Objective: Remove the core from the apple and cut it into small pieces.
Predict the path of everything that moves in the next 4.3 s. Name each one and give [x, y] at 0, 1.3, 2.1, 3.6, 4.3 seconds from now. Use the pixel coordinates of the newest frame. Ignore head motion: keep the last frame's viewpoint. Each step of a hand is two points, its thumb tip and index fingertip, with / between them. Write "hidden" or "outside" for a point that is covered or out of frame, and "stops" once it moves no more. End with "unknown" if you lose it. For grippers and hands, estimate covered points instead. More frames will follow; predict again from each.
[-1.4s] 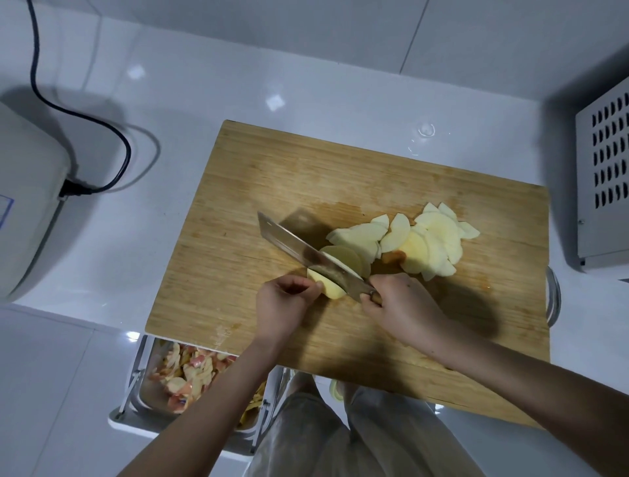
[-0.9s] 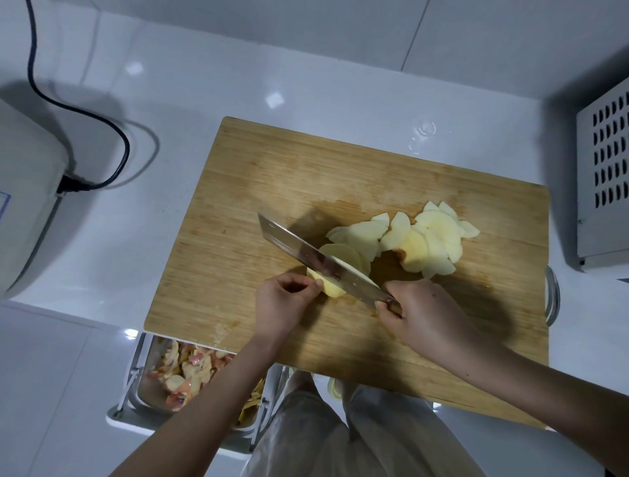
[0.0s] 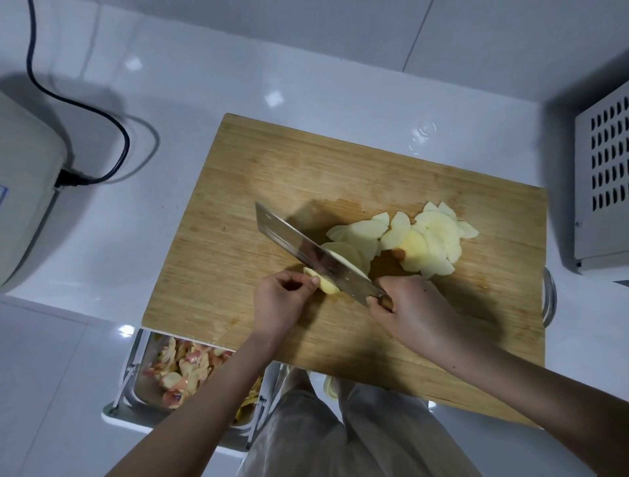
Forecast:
steel cleaver with wooden handle: [322, 260] [320, 266] [314, 261] [423, 274] [470, 198]
left hand: [318, 278]/[314, 281] [318, 283]/[316, 282] [316, 281]/[315, 282] [399, 245]/[392, 236] [348, 227]/[359, 218]
right hand: [364, 294]/[376, 310] [365, 296]/[377, 314] [352, 293]/[359, 304] [439, 314]/[448, 279] [494, 241]/[503, 214]

